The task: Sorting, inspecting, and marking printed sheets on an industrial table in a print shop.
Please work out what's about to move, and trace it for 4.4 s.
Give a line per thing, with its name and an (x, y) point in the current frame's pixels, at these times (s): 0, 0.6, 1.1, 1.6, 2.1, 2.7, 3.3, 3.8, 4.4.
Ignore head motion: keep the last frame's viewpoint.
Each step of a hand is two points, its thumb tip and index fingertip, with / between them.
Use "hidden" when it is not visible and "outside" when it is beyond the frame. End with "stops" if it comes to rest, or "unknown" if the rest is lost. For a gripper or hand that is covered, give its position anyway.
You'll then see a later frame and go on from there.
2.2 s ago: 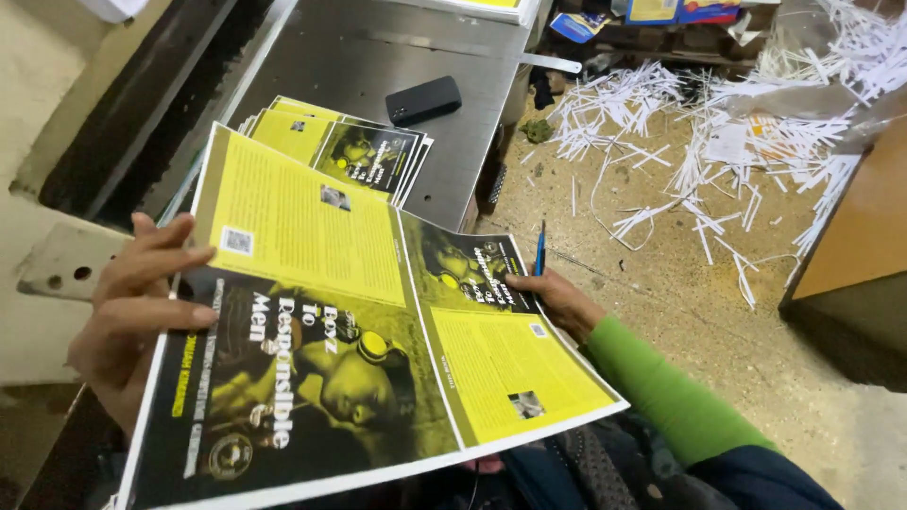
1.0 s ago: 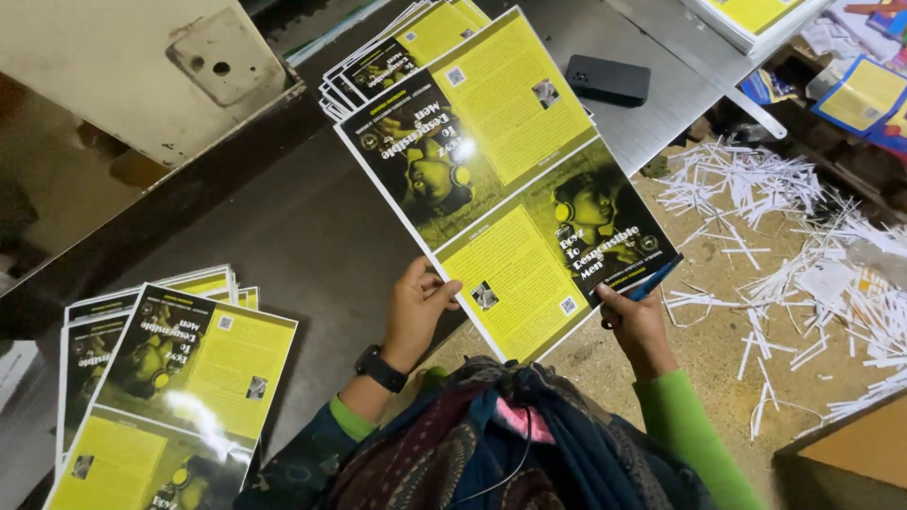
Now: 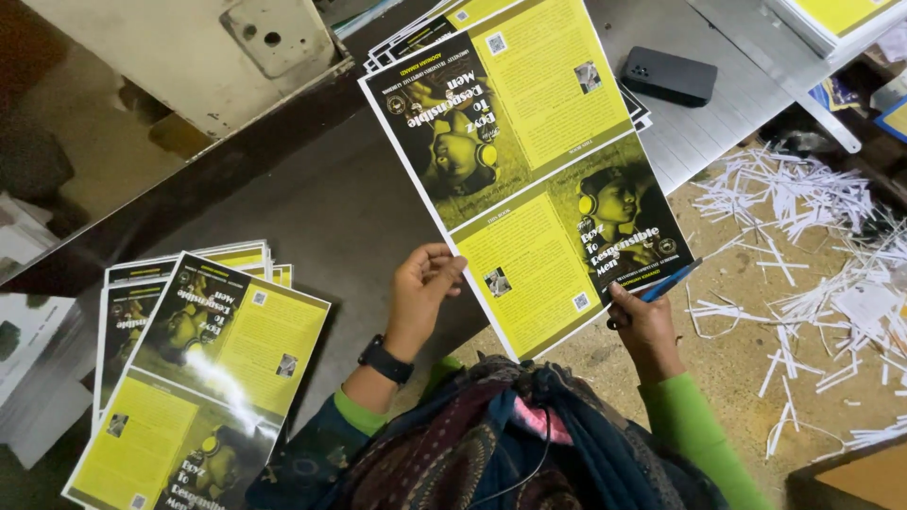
yellow and black printed cover sheet: (539, 180) (466, 185) (444, 200) (421, 201) stops
blue utility knife: (660, 288) (594, 272) (585, 249) (584, 217) (403, 281) (397, 279) (401, 284) (409, 292) (418, 303)
left hand: (460, 262)/(453, 251) (384, 279)/(392, 270) (353, 279)/(360, 271) (358, 270)/(366, 246) (367, 276)/(372, 249) (366, 275)/(372, 248) (368, 275)/(371, 248) (367, 276)/(372, 249) (395, 267)/(368, 248)
right hand: (608, 286)/(622, 286) (547, 275)/(558, 271) (542, 261)/(556, 255) (578, 245)/(580, 215) (412, 290)/(399, 274) (405, 286)/(394, 276) (412, 293)/(398, 284) (420, 301)/(408, 293) (431, 313)/(420, 304)

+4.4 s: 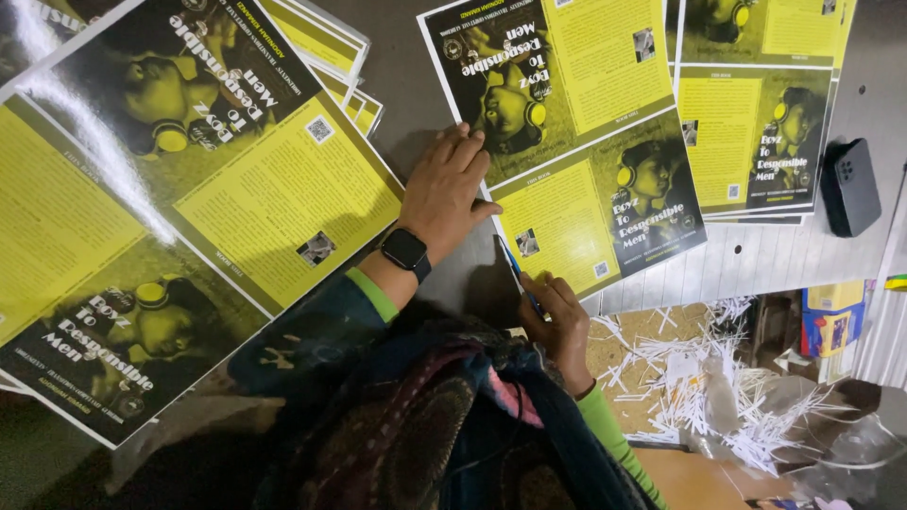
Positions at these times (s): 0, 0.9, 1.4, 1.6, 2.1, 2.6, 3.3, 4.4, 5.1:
blue utility knife: (516, 273) (525, 299) (532, 317) (533, 324) (542, 341) (553, 363) (598, 337) (588, 373) (639, 369)
left hand: (502, 202)/(485, 155) (506, 237)/(491, 137) (512, 244)/(492, 136) (509, 244)/(491, 135) (506, 242)/(492, 135) (507, 242)/(492, 135) (534, 327)/(524, 325) (579, 337)/(572, 338) (581, 277)/(579, 277)
right hand: (524, 294)/(522, 279) (534, 327)/(532, 315) (542, 352)/(538, 334) (545, 369)/(542, 341) (539, 387)/(549, 352) (561, 402)/(561, 380) (593, 356)/(599, 345) (591, 392)/(590, 382) (626, 384)/(632, 383)

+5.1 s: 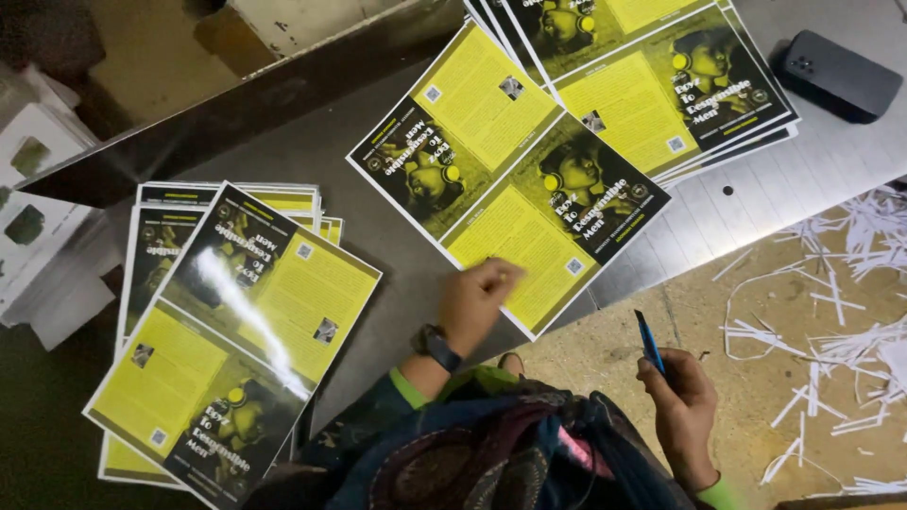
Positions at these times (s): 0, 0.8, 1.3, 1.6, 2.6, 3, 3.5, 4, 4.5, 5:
yellow and black printed cover sheet: (505, 174) (505, 174) (505, 174) (505, 174) (505, 174) (505, 174) (505, 182) (512, 179) (506, 186) (534, 208)
blue utility knife: (649, 344) (443, 243) (426, 235) (422, 232) (458, 270) (499, 288) (512, 279) (520, 279) (561, 293) (629, 333)
left hand: (519, 276)/(523, 277) (398, 188)/(377, 168) (400, 194)/(377, 171) (399, 193)/(377, 171) (401, 195)/(379, 174) (388, 187)/(368, 162) (374, 154)/(338, 132) (481, 281)/(486, 282) (453, 252)/(450, 238) (452, 290)/(435, 305)
right hand: (642, 365)/(649, 361) (449, 252)/(440, 234) (438, 248)/(428, 232) (438, 251)/(431, 242) (473, 288)/(463, 274) (506, 308)/(503, 285) (511, 300)/(515, 293) (522, 298)/(522, 292) (550, 311)/(550, 311) (599, 336)/(608, 334)

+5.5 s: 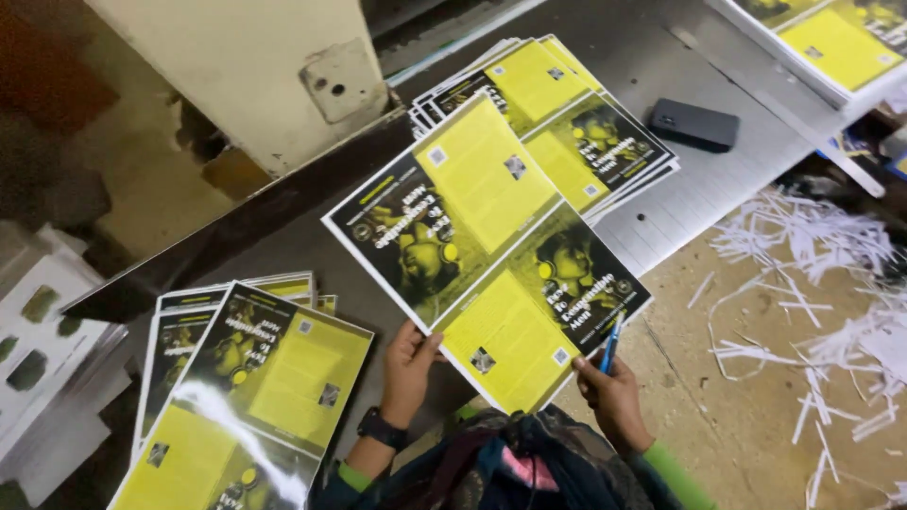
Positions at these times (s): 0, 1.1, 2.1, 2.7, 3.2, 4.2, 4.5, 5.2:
yellow and black printed cover sheet: (493, 262) (481, 256) (561, 153) (551, 122) (544, 121) stops
yellow and black printed cover sheet: (244, 421) (244, 421) (242, 409) (256, 411) (322, 395) (383, 337) (385, 329) (377, 331)
blue utility knife: (609, 350) (601, 336) (655, 250) (644, 185) (479, 323) (547, 294) (556, 297) (556, 300)
left hand: (439, 335)/(439, 320) (424, 329)/(419, 313) (370, 348)/(359, 342) (359, 401)/(318, 382) (400, 389)/(402, 390) (268, 415)/(257, 403) (253, 411)/(234, 401) (239, 416)/(222, 408)
right hand: (576, 361)/(589, 367) (570, 351)/(583, 359) (618, 255)/(627, 260) (615, 189)/(626, 187) (467, 301)/(454, 328) (523, 316)/(522, 311) (532, 317)/(525, 310) (539, 318)/(528, 314)

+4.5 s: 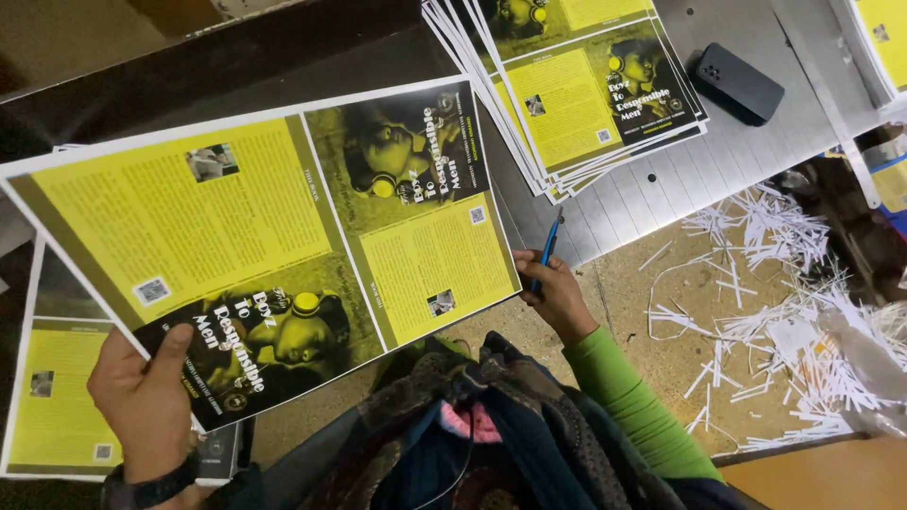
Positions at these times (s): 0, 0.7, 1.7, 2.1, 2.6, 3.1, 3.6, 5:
yellow and black printed cover sheet: (349, 244) (345, 244) (351, 246) (358, 245) (401, 242) (406, 237) (415, 235) (380, 242)
blue utility knife: (547, 249) (547, 252) (538, 250) (542, 251) (577, 257) (585, 259) (609, 256) (593, 243)
left hand: (185, 323)/(161, 308) (166, 329)/(144, 316) (183, 316)/(151, 296) (193, 312)/(184, 312) (269, 288)/(263, 261) (264, 284)/(274, 283) (244, 287)/(269, 262) (218, 295)/(150, 239)
right hand: (517, 265)/(510, 256) (524, 268)/(514, 262) (507, 269)/(505, 238) (510, 271)/(511, 238) (541, 273)/(545, 258) (552, 274)/(553, 261) (567, 270)/(569, 261) (554, 266)/(553, 237)

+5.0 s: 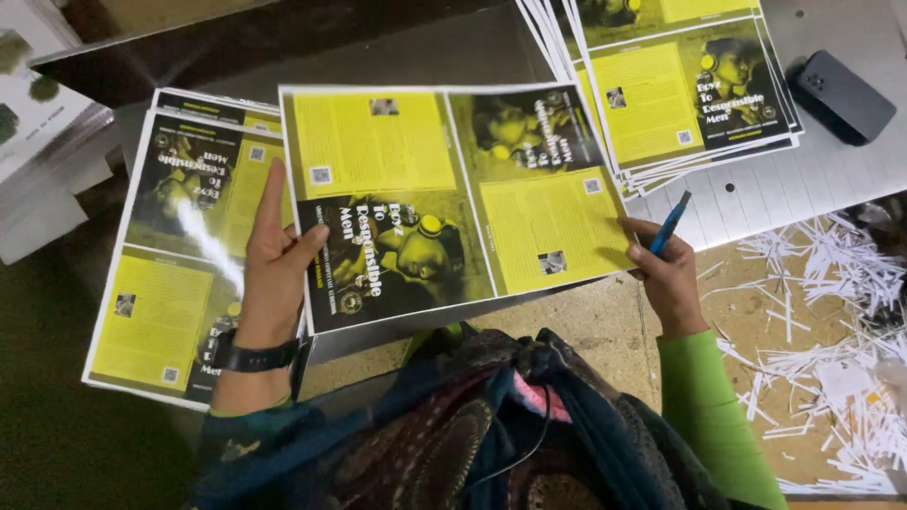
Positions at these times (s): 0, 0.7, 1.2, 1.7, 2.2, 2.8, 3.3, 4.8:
yellow and black printed cover sheet: (472, 195) (451, 189) (438, 187) (477, 210) (527, 216) (542, 175) (403, 169) (424, 177)
blue utility knife: (666, 231) (644, 226) (607, 250) (667, 197) (687, 181) (696, 195) (526, 197) (463, 58)
left hand: (318, 227)/(271, 167) (306, 243)/(316, 224) (272, 217)/(228, 133) (332, 140)/(354, 54) (391, 58)/outside (439, 198)/(441, 183) (460, 251)/(480, 193) (431, 116)/(445, 60)
right hand: (623, 249)/(625, 222) (601, 236)/(603, 216) (574, 264)/(564, 250) (606, 207)/(634, 166) (635, 195)/(649, 192) (646, 203)/(650, 194) (513, 213)/(489, 177) (463, 72)/(460, 53)

